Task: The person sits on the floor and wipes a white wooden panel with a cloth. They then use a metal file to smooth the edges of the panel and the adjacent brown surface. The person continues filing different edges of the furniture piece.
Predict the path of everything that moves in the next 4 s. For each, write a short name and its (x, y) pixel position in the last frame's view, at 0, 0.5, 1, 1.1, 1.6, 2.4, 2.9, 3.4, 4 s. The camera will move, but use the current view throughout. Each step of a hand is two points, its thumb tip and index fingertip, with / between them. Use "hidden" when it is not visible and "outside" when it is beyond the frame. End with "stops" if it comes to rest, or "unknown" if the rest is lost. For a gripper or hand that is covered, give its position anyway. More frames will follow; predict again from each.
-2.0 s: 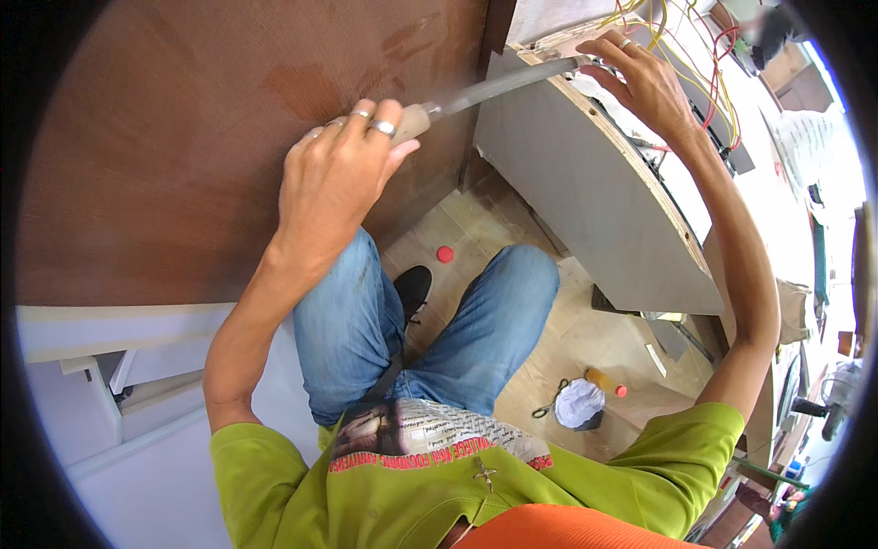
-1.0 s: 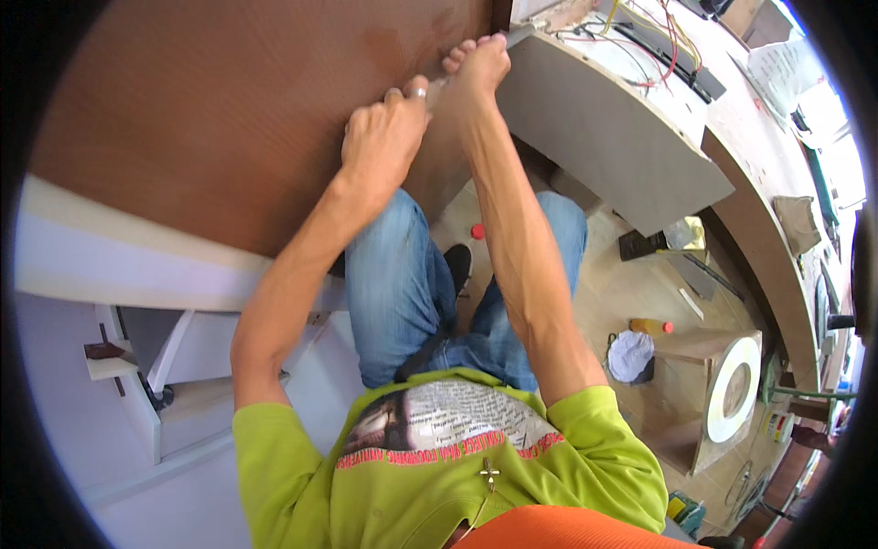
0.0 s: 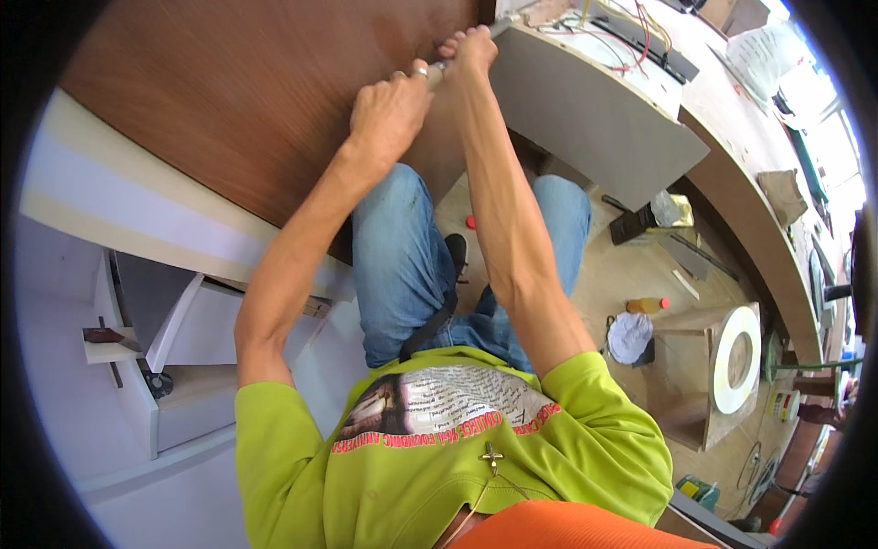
metal file with wooden handle: (461, 55) (459, 54) (556, 123) (558, 127) (568, 129) (605, 146) (642, 172) (675, 165) (684, 161)
left hand: (430, 94)/(411, 76) (429, 97)/(408, 80) (517, 42)/(515, 33) (521, 23)/(527, 21) (502, 7)/(508, 7) (647, 62)/(648, 58) (679, 88)/(664, 90) (668, 89)/(669, 88) (661, 100)/(666, 100)
right hand: (482, 29)/(470, 35) (481, 26)/(465, 33) (577, 93)/(558, 105) (576, 100)/(556, 113) (579, 105)/(560, 118) (619, 117)/(594, 127) (632, 191)/(656, 174) (677, 186)/(685, 166) (689, 179)/(696, 173)

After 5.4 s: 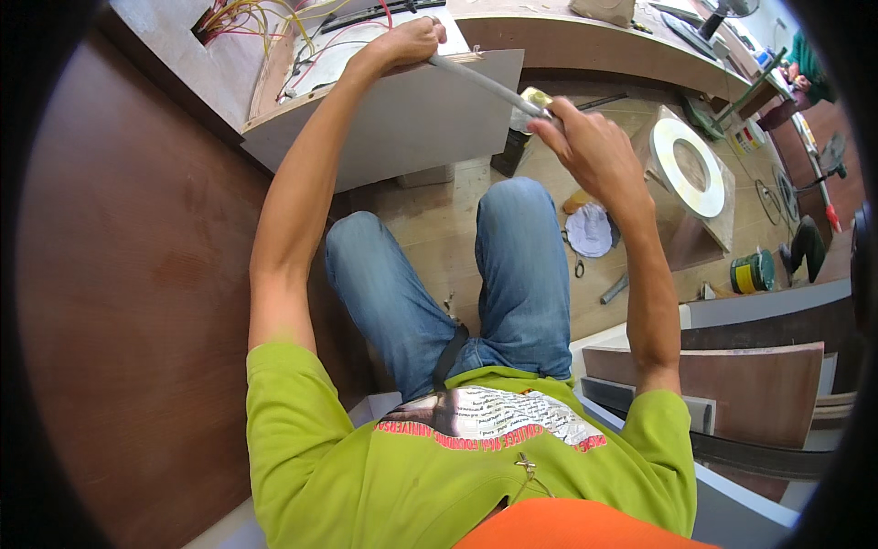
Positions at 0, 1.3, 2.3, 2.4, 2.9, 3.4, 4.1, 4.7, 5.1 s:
metal file with wooden handle: (510, 96) (512, 80) (524, 91) (528, 95) (522, 67) (566, 91) (586, 187) (570, 138) (520, 105)
left hand: (434, 34)/(434, 30) (428, 24)/(433, 15) (467, 15)/(448, 37) (475, 18)/(457, 40) (476, 4)/(460, 22) (470, 82)/(460, 51) (442, 94)/(446, 53) (436, 97)/(447, 72) outside
right hand: (535, 108)/(557, 107) (541, 92)/(558, 87) (545, 111)/(568, 111) (556, 119)/(583, 124) (552, 93)/(581, 100) (578, 124)/(561, 145) (583, 206)/(566, 210) (571, 175)/(553, 170) (523, 138)/(512, 144)

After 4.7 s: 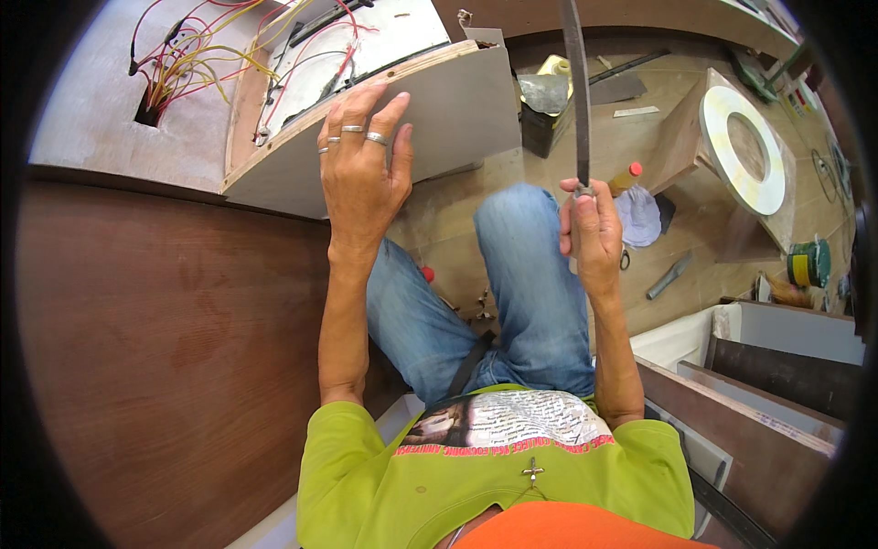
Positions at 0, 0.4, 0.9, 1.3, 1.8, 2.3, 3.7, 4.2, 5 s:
metal file with wooden handle: (583, 144) (512, 110) (515, 106) (512, 106) (513, 108) (514, 110) (492, 92) (502, 98) (489, 123)
thin gray-white laminate strip: (484, 36) (484, 36) (485, 33) (484, 33) (486, 35) (488, 34) (477, 42) (478, 39) (468, 57)
left hand: (402, 126)/(404, 94) outside outside outside outside outside outside outside outside
right hand: (584, 195)/(564, 187) (519, 154)/(511, 159) (518, 148)/(512, 152) (515, 148)/(513, 151) (515, 150)/(514, 152) (513, 149)/(519, 144) (491, 131)/(501, 127) (496, 129)/(500, 130) (495, 162)/(482, 169)

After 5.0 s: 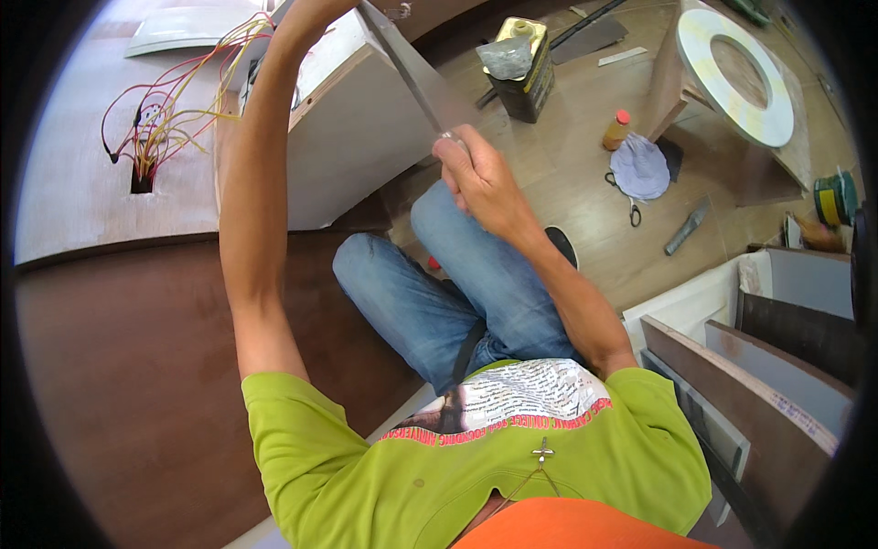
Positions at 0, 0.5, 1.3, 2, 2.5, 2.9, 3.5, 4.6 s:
metal file with wooden handle: (427, 110) (534, 102) (563, 125) (423, 118) (474, 109) (461, 120) (479, 106) (479, 29)
thin gray-white laminate strip: (405, 48) (399, 46) (386, 41) (386, 41) (409, 74) (420, 70) (443, 62) (429, 64)
left hand: outside outside (308, 177)/(268, 159) (299, 39)/(297, 27) (400, 59)/(404, 56) (416, 56)/(414, 56) (405, 53)/(412, 54) (435, 39)/(432, 7)
right hand: (437, 147)/(434, 154) (536, 145)/(526, 147) (565, 167)/(562, 170) (423, 165)/(412, 175) (468, 152)/(458, 157) (455, 162)/(452, 164) (451, 166)/(444, 169) (467, 49)/(475, 57)

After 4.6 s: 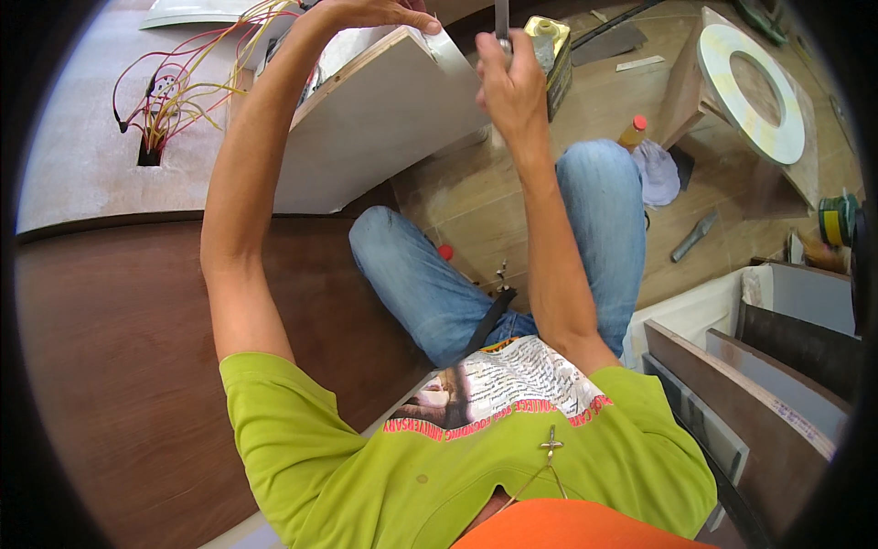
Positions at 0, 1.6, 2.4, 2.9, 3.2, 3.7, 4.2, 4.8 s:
metal file with wooden handle: (502, 19) (452, 104) (522, 88) (512, 95) (526, 93) (552, 96) (540, 97) (440, 110)
thin gray-white laminate strip: (446, 52) (420, 35) (437, 51) (451, 63) (455, 70) (472, 64) (526, 42) (526, 42)
left hand: (454, 27)/outside outside (414, 33)/(415, 25) (429, 18)/(434, 13) (419, 6)/(422, 2) outside outside outside
right hand: (490, 38)/(496, 48) (456, 149)/(438, 171) (510, 124)/(493, 137) (502, 129)/(487, 140) (512, 126)/(498, 135) (539, 128)/(514, 137) (518, 139)/(494, 148) (439, 150)/(415, 171)

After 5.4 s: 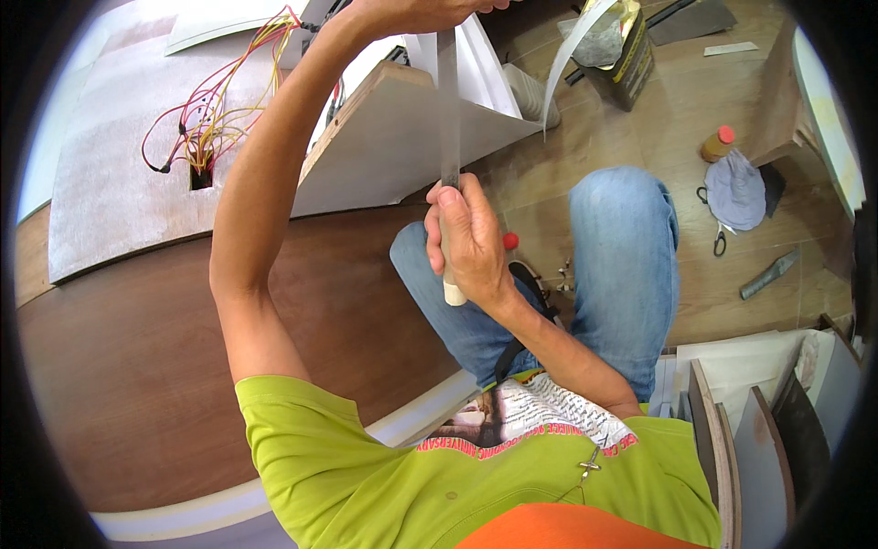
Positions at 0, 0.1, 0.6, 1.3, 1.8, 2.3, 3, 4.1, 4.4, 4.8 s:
metal file with wooden handle: (450, 140) (448, 141) (489, 132) (516, 110) (529, 97) (481, 77) (476, 80) (466, 148) stops
left hand: outside outside (404, 75)/(414, 30) (394, 17)/outside (413, 16)/outside (393, 35)/(388, 3) (382, 40)/(382, 6) outside outside outside
right hand: (445, 188)/(429, 206) (445, 191)/(429, 210) (478, 189)/(470, 172) (511, 159)/(526, 94) (518, 140)/(532, 73) (491, 115)/(488, 50) (492, 127)/(491, 70) (467, 196)/(442, 190) (465, 191)/(440, 187) (461, 191)/(436, 194)

